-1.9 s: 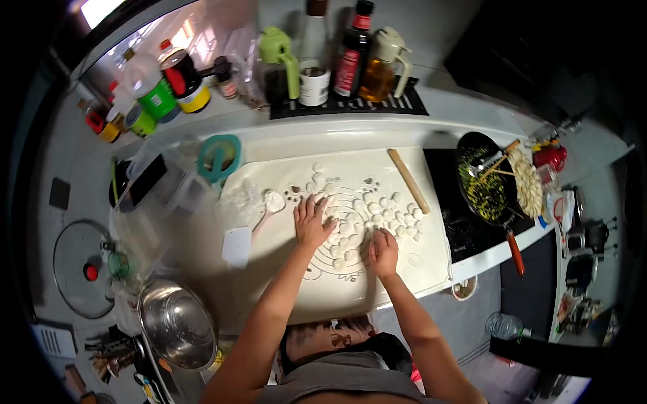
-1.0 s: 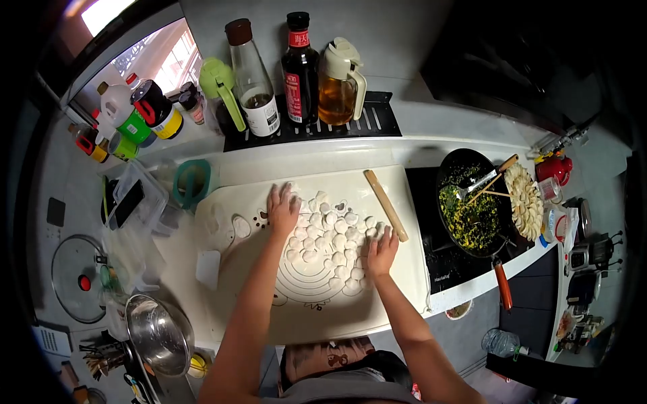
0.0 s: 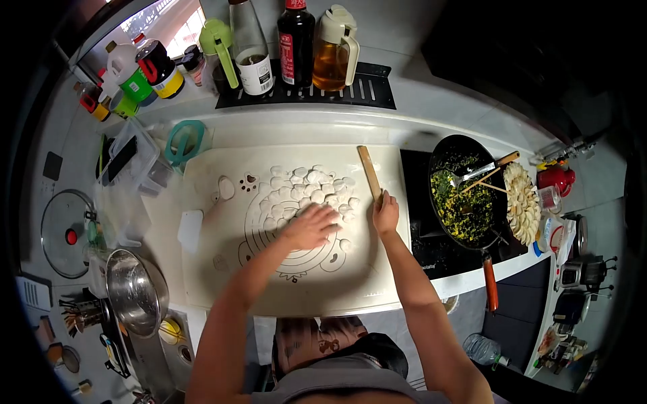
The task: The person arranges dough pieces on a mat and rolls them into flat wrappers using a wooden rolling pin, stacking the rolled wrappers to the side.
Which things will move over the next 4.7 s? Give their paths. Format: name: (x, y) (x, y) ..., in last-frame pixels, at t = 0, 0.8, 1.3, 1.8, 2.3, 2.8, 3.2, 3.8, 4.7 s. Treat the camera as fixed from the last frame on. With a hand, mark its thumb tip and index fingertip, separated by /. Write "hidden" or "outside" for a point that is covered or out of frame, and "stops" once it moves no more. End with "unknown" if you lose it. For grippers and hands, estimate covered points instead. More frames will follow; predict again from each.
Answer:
wooden rolling pin: (372, 182) (335, 256) (321, 268) (334, 271) (340, 254) (338, 259) (339, 260) (335, 248) (340, 264)
round dough piece: hidden hidden (298, 225) (331, 260) (329, 251) (324, 253) (327, 253) (323, 244) (328, 253)
left hand: (327, 240)/(340, 226) (269, 227)/(270, 221) (300, 230)/(298, 222) (331, 260)/(331, 256) (329, 250)/(329, 247) (322, 255)/(323, 250) (326, 251)/(324, 247) (322, 248)/(322, 244) (326, 252)/(327, 247)
right hand: (377, 203)/(384, 190) (361, 258)/(354, 251) (334, 267)/(342, 258) (343, 247)/(350, 226) (332, 227)/(343, 207) (330, 233)/(339, 212) (331, 233)/(340, 211) (323, 209)/(332, 189) (335, 243)/(346, 221)

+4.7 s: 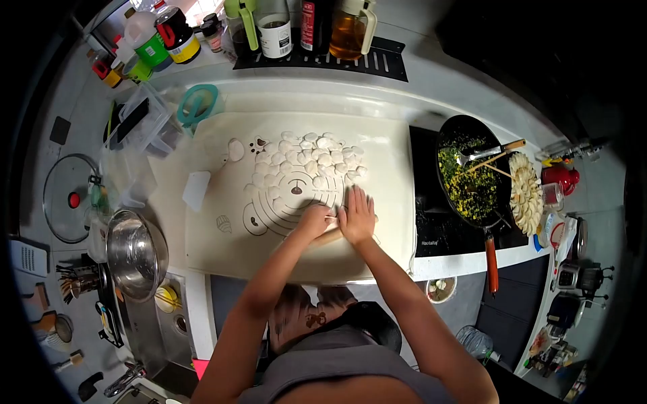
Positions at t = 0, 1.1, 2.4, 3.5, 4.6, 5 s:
wooden rolling pin: (344, 231) (341, 233) (338, 234) (328, 244) (351, 239) (341, 247)
round dough piece: (333, 220) (330, 222) (328, 219) (323, 227) (381, 180) (381, 180)
round dough piece: hidden hidden hidden hidden (344, 175) (331, 220)
left hand: (331, 219)/(332, 214) (329, 221)/(326, 217) (328, 214)/(325, 211) (319, 219)/(317, 217) (347, 180)/(345, 176) (329, 216)/(331, 207)
right hand: (341, 209)/(353, 188) (344, 214)/(356, 191) (342, 209)/(353, 189) (343, 217)/(355, 196) (364, 243)/(366, 231) (363, 246)/(363, 237)

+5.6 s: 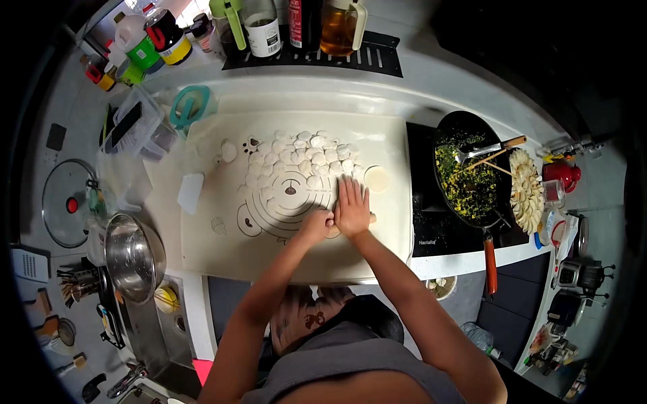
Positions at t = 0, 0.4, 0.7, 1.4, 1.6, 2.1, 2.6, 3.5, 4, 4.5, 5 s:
wooden rolling pin: (342, 227) (341, 237) (340, 225) (340, 230) (338, 217) (340, 234) (337, 233) (329, 241) (337, 225) (334, 216) (329, 254)
round dough piece: (333, 222) (331, 223) (328, 219) (328, 220) (327, 211) (328, 222) (327, 222) (327, 224) (327, 217) (322, 212) (326, 201)
left hand: (330, 221)/(330, 221) (331, 219)/(329, 217) (323, 221)/(324, 217) (324, 222)/(324, 220) (323, 213)/(324, 212) (323, 222)/(325, 216) (325, 216)/(324, 212) (321, 219)/(320, 214) (325, 214)/(323, 211) (317, 212)/(314, 210) (324, 205)/(323, 202)
right hand: (339, 204)/(345, 180) (343, 220)/(350, 198) (338, 201)/(344, 179) (340, 212)/(344, 188) (334, 185)/(342, 164) (341, 219)/(347, 193) (340, 212)/(351, 191) (344, 225)/(352, 199) (336, 198)/(347, 178) (331, 181)/(339, 160) (342, 247)/(348, 227)

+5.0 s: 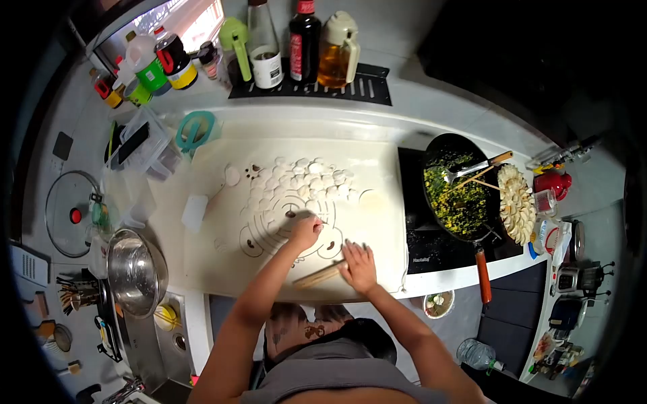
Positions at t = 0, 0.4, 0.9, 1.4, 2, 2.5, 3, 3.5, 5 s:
wooden rolling pin: (328, 273) (332, 270) (331, 269) (341, 242) (341, 248) (341, 252) (338, 231) (339, 249) (336, 241)
round dough piece: (323, 223) (370, 200) stops
round dough piece: hidden (334, 185) (324, 242) (327, 240) (327, 247) (329, 241) (324, 227) (328, 240) (326, 235)
left hand: (322, 227)/(320, 224) (342, 192)/(339, 184) (330, 243)/(325, 241) (323, 241)/(324, 237) (326, 244)/(322, 240) (327, 240)/(327, 238) (324, 230)/(322, 227) (324, 241)/(323, 237) (324, 236)/(320, 235)
right hand: (340, 266)/(345, 247) (339, 264)/(345, 259) (346, 252)/(350, 252) (336, 215)/(340, 196) (338, 239)/(341, 219) (341, 231)/(349, 211) (335, 195)/(344, 178) (341, 233)/(346, 211) (335, 218)/(344, 198)

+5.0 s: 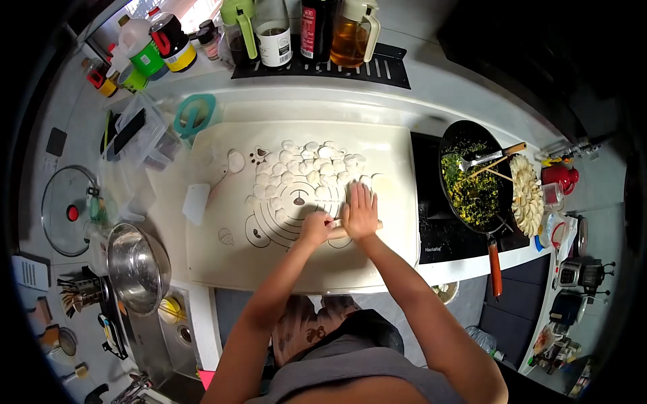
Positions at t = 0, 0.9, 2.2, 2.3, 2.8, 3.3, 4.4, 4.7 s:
wooden rolling pin: (348, 230) (345, 224) (343, 232) (342, 225) (338, 254) (345, 247) (342, 255) (354, 240)
round dough piece: (337, 222) (334, 216) (330, 224) (330, 221) (356, 206) (378, 185) stops
round dough piece: hidden hidden hidden hidden hidden (338, 184) (343, 239) (344, 233)
left hand: (335, 224)/(331, 223) (330, 219)/(328, 218) (327, 225)/(323, 221) (325, 222)/(321, 218) (358, 211)/(356, 208) (343, 195)/(343, 186) (343, 238)/(342, 236) (344, 233)/(343, 232)
right hand: (347, 205)/(356, 184) (344, 188)/(354, 169) (340, 204)/(352, 183) (338, 188)/(352, 170) (357, 257)/(356, 245) (364, 251)/(366, 239) (355, 242)/(362, 220) (353, 223)/(360, 200)

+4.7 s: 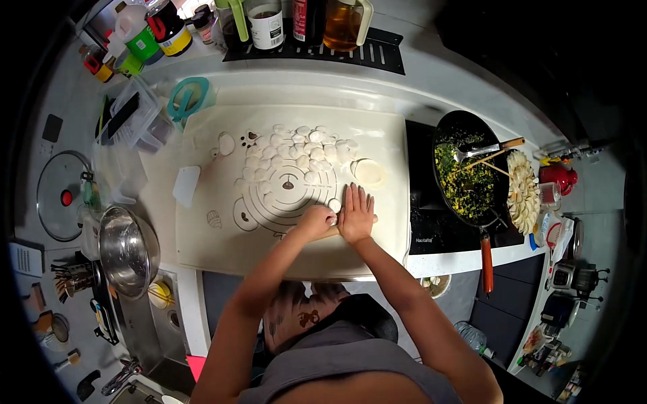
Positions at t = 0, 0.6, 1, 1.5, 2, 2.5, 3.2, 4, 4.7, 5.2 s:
wooden rolling pin: (343, 227) (337, 237) (339, 217) (338, 213) (336, 232) (333, 240) (333, 238) (323, 243) (328, 246) (338, 231)
round dough piece: (333, 219) (332, 221) (329, 211) (326, 209) (329, 219) (330, 219) (328, 222) (323, 219) (374, 164) (374, 164)
round dough piece: (335, 205) (335, 205) (335, 205) (335, 205) (335, 205) (335, 205) (335, 205) (335, 205) (337, 189) (330, 224)
left hand: (332, 219)/(332, 218) (327, 218)/(324, 214) (327, 212)/(324, 209) (321, 210)/(320, 208) (326, 217)/(324, 214) (327, 213)/(324, 209) (327, 213)/(326, 209) (318, 209)/(314, 207) (334, 189)/(331, 186) (323, 221)/(326, 216)
right hand: (342, 209)/(350, 187) (345, 220)/(356, 199) (339, 187)/(354, 169) (337, 180)/(351, 161) (344, 215)/(354, 192) (345, 224)/(357, 203) (343, 227)/(356, 206) (335, 231)/(348, 208) (348, 246)/(347, 233) (341, 214)/(348, 193)

